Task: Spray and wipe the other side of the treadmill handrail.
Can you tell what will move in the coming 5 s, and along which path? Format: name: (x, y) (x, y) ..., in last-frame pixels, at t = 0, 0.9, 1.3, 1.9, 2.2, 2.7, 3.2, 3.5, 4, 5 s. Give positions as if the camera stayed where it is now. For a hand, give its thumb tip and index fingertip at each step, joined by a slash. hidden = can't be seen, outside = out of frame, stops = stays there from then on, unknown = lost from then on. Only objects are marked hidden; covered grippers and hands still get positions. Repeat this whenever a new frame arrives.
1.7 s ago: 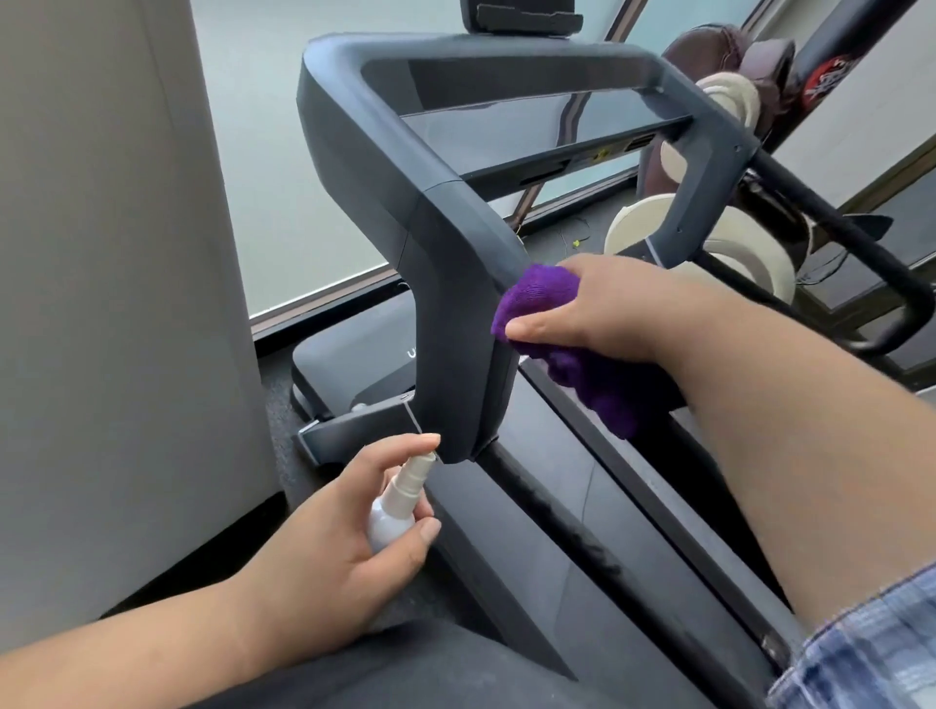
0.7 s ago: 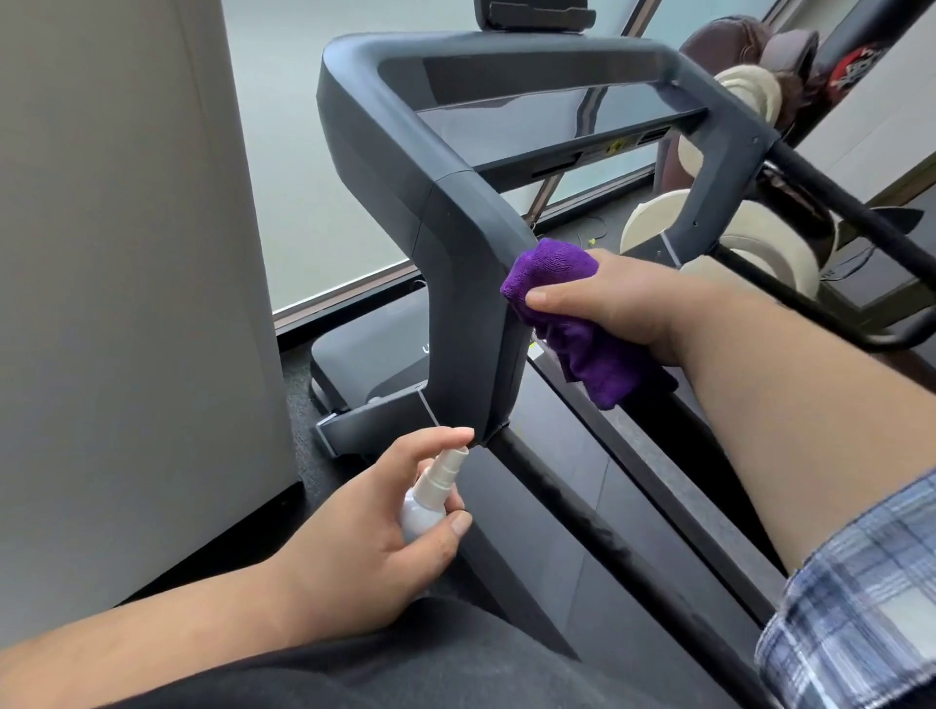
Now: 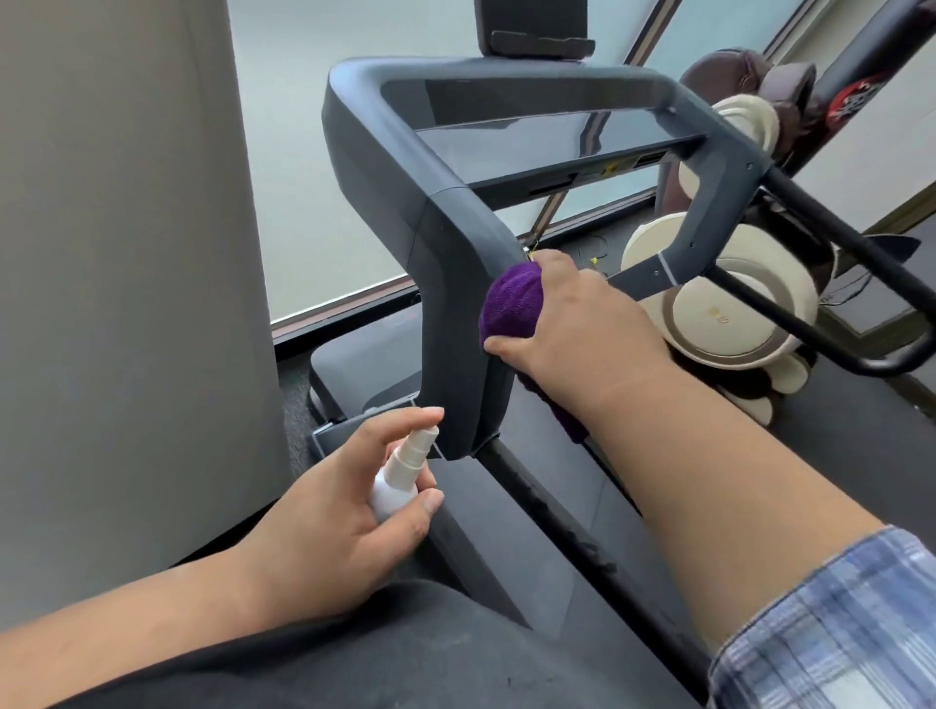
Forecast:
small white spray bottle: (398, 478) (462, 534) (513, 628) outside outside outside outside outside outside outside
purple cloth: (516, 311) (603, 396) (596, 396) (792, 593) (761, 565) (871, 687) outside outside outside outside
left hand: (436, 501)/(444, 414) (497, 562)/(515, 475) (545, 643)/(573, 550) outside outside outside outside outside outside outside
right hand: (483, 341)/(542, 267) (572, 430)/(615, 349) (577, 423)/(621, 373) (767, 633)/(799, 548) (748, 601)/(770, 524) outside/(887, 643) outside outside outside outside

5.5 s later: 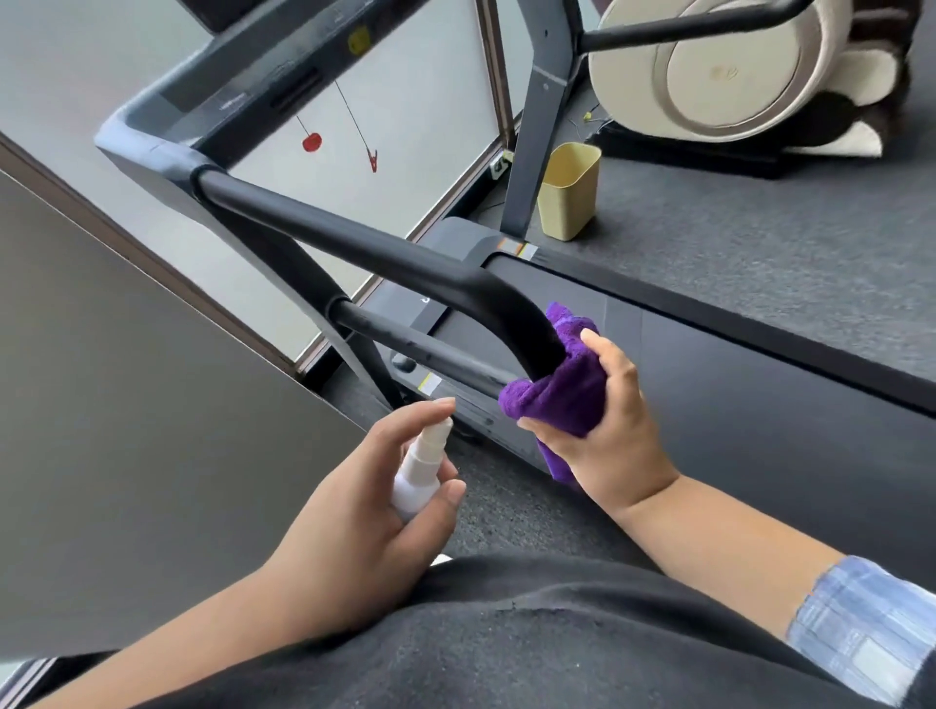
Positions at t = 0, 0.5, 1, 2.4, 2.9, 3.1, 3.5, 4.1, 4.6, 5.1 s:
small white spray bottle: (418, 471) (355, 462) (247, 407) (188, 327) (193, 341) (211, 356) (241, 374) (233, 370) (282, 368) (254, 398)
purple cloth: (563, 392) (403, 271) (298, 239) (274, 218) (309, 338) (356, 395) (404, 350) (465, 372) (467, 369) (390, 343)
left hand: (458, 488)/(455, 405) (399, 472)/(380, 394) (290, 413)/(249, 350) (218, 343)/(201, 279) (228, 360)/(202, 302) (249, 373)/(216, 320) (279, 396)/(251, 340) (271, 390)/(242, 334) (317, 387)/(295, 330) (286, 406)/(271, 353)
right hand: (520, 423)/(582, 335) (378, 308)/(411, 220) (291, 278)/(313, 204) (299, 249)/(265, 188) (318, 380)/(291, 297) (336, 427)/(363, 348) (380, 391)/(422, 302) (439, 409)/(480, 335) (444, 406)/(487, 338) (375, 366)/(403, 311)

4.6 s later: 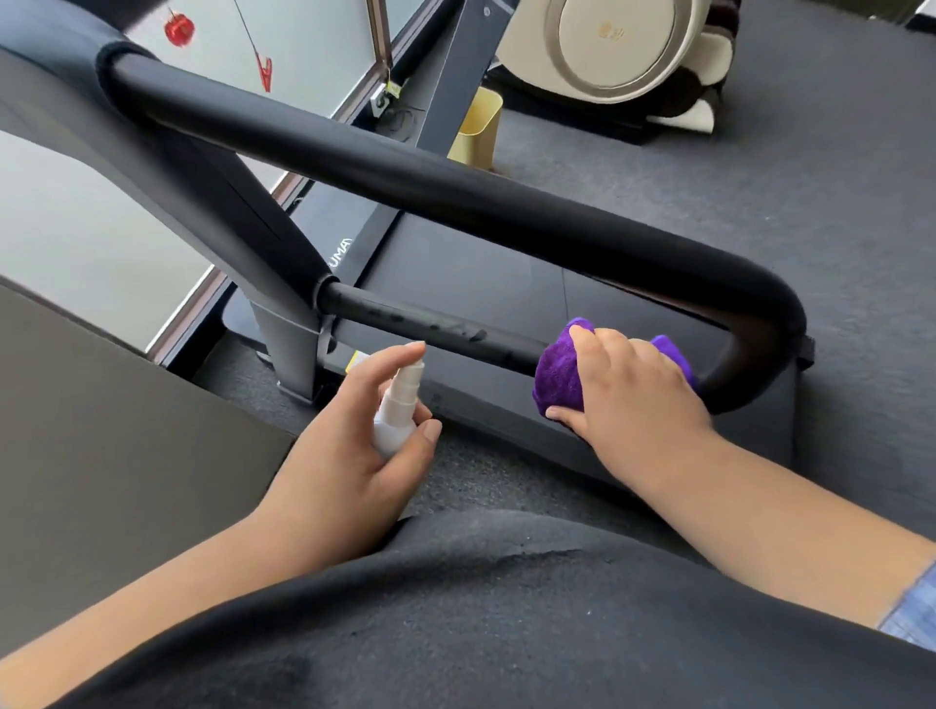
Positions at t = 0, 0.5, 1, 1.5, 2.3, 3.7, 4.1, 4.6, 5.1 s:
small white spray bottle: (396, 412) (355, 466) (312, 450) (217, 431) (191, 403) (281, 382) (478, 445) (595, 553) (645, 621)
purple cloth: (566, 368) (444, 341) (403, 331) (373, 321) (363, 315) (378, 304) (521, 354) (606, 349) (708, 342)
left hand: (434, 427)/(438, 356) (400, 466)/(374, 391) (355, 451)/(328, 372) (264, 441)/(235, 368) (247, 409)/(205, 336) (325, 407)/(318, 327) (511, 469)/(536, 390) (615, 556)/(683, 512) (676, 640)/(682, 535)
right hand: (544, 415)/(585, 329) (430, 373)/(454, 298) (393, 366)/(412, 293) (365, 350)/(391, 290) (357, 348)/(379, 287) (393, 339)/(354, 271) (542, 394)/(521, 308) unknown

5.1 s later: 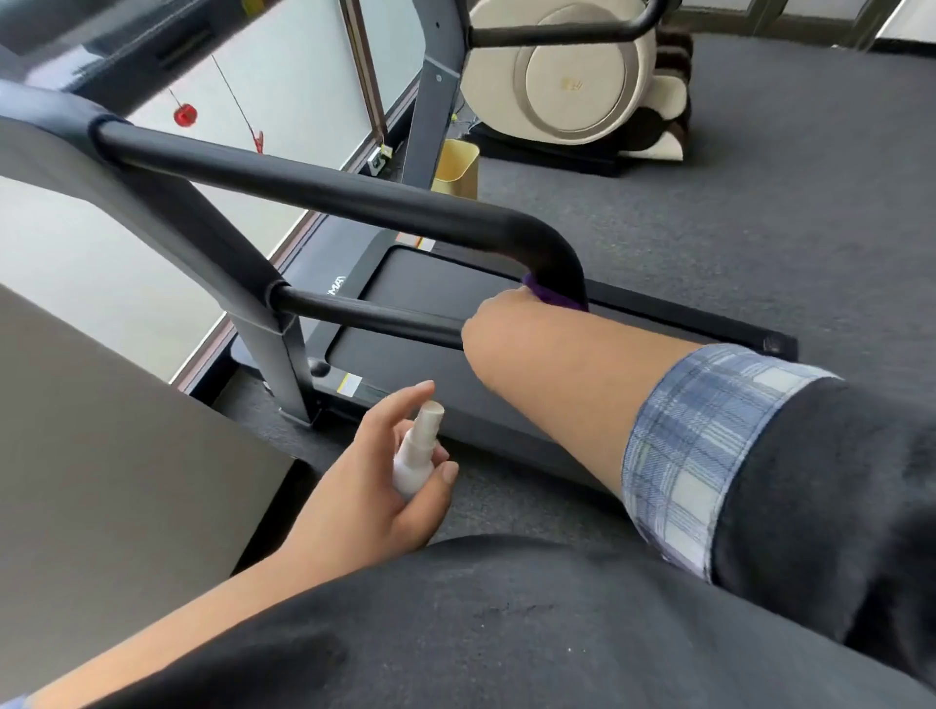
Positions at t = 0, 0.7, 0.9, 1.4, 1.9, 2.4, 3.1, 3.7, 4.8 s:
small white spray bottle: (417, 452) (383, 471) (367, 460) (293, 376) (177, 341) (245, 312) (186, 316) (192, 302) (235, 293)
purple cloth: (553, 294) (455, 344) (455, 346) (412, 332) (301, 301) (371, 316) (368, 320) (327, 306) (479, 304)
left hand: (453, 475)/(436, 385) (427, 488)/(403, 403) (410, 474)/(387, 393) (330, 394)/(316, 326) (204, 357)/(208, 298) (260, 335)/(284, 278) (209, 340)/(219, 280) (215, 333)/(224, 272) (262, 329)/(268, 258)
right hand: (503, 360)/(495, 339) (448, 380)/(451, 299) (490, 392)/(447, 304) (437, 356)/(415, 287) (316, 307)/(305, 274) (379, 341)/(370, 291) (348, 350)/(373, 283) (316, 332)/(329, 284) (471, 331)/(483, 294)

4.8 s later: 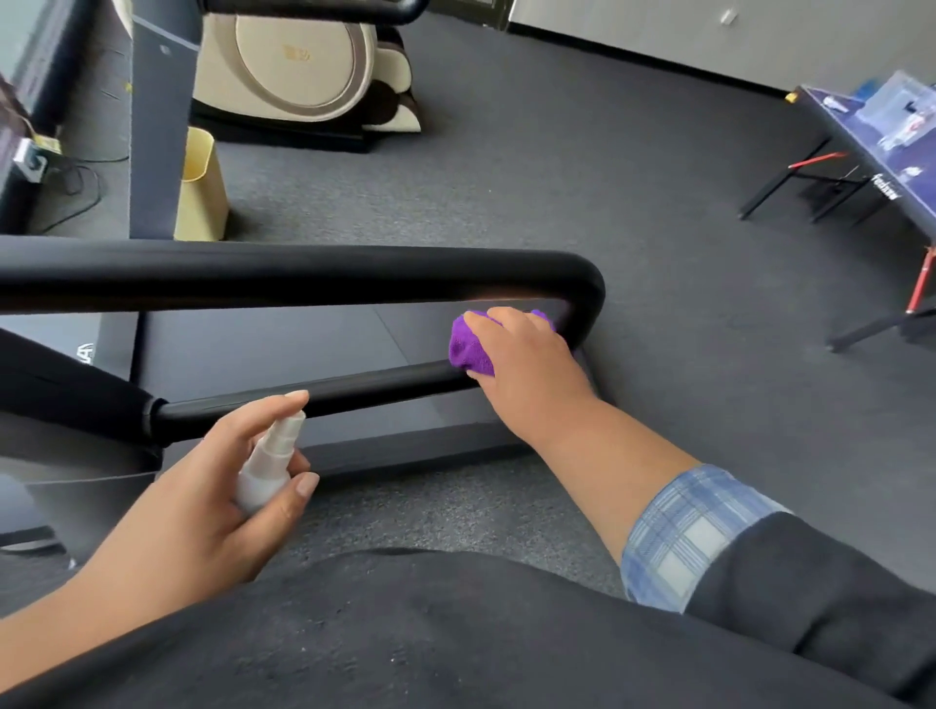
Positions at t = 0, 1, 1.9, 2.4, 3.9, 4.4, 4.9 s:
small white spray bottle: (268, 463) (34, 582) (76, 497) (180, 481) (624, 498) (565, 511) (299, 435)
purple cloth: (474, 342) (193, 396) (233, 411) (193, 404) (576, 374) (503, 410) (553, 472)
left hand: (310, 489)/(321, 396) (114, 596)/(87, 492) (136, 517)/(128, 426) (237, 495)/(219, 407) (628, 497)/(630, 428) (559, 501)/(591, 444) (345, 437)/(287, 386)
right hand: (477, 371)/(473, 330) (168, 401)/(177, 335) (216, 461)/(225, 382) (215, 469)/(191, 399) (566, 392)/(576, 326) (519, 436)/(499, 374) (574, 519)/(519, 437)

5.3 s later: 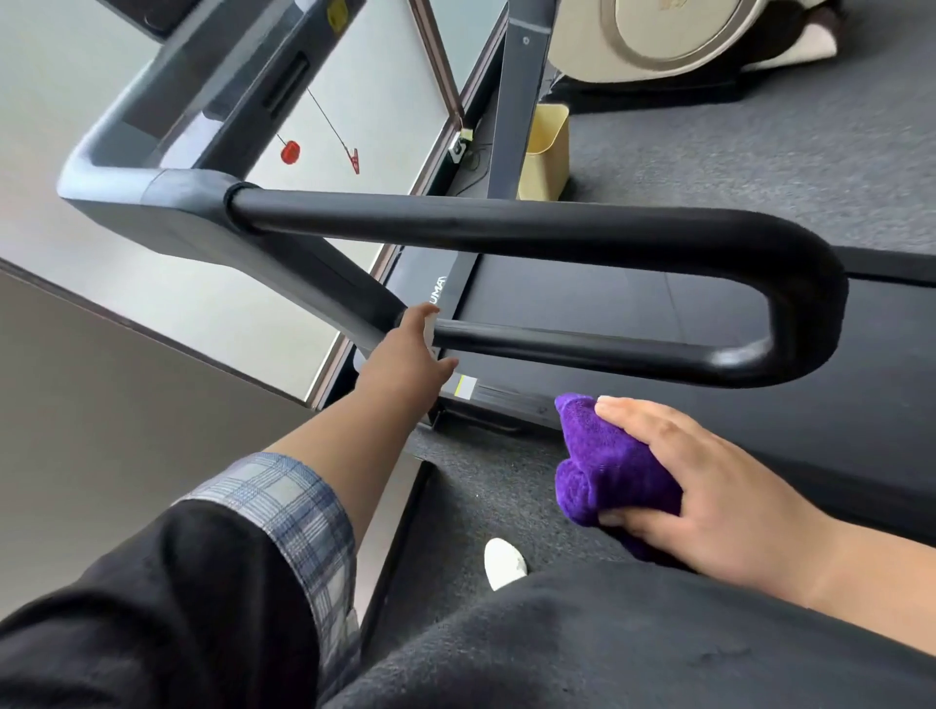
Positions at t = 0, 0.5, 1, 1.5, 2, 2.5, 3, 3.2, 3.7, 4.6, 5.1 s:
small white spray bottle: (430, 336) (427, 333) (523, 343) (590, 348) (594, 344) (481, 335) (505, 338) (514, 348) (501, 331) (450, 352) (397, 373)
purple cloth: (610, 468) (520, 432) (541, 484) (601, 513) (649, 521) (651, 514) (653, 510) (659, 513) (627, 479) (598, 344) (538, 347)
left hand: (456, 356)/(433, 304) (436, 348)/(429, 311) (536, 360)/(535, 311) (609, 369)/(611, 304) (615, 364)/(613, 302) (489, 351)/(488, 310) (525, 356)/(520, 302) (529, 366)/(526, 320) (512, 347)/(508, 290) (467, 364)/(466, 315) (425, 384)/(409, 333)
right hand: (601, 522)/(592, 399) (518, 488)/(504, 380) (546, 538)/(520, 420) (606, 576)/(577, 440) (655, 587)/(626, 447) (657, 582)/(624, 442) (659, 579)/(623, 442) (666, 581)/(632, 445) (623, 539)/(608, 415) (576, 393)/(601, 300) (504, 397)/(534, 323)

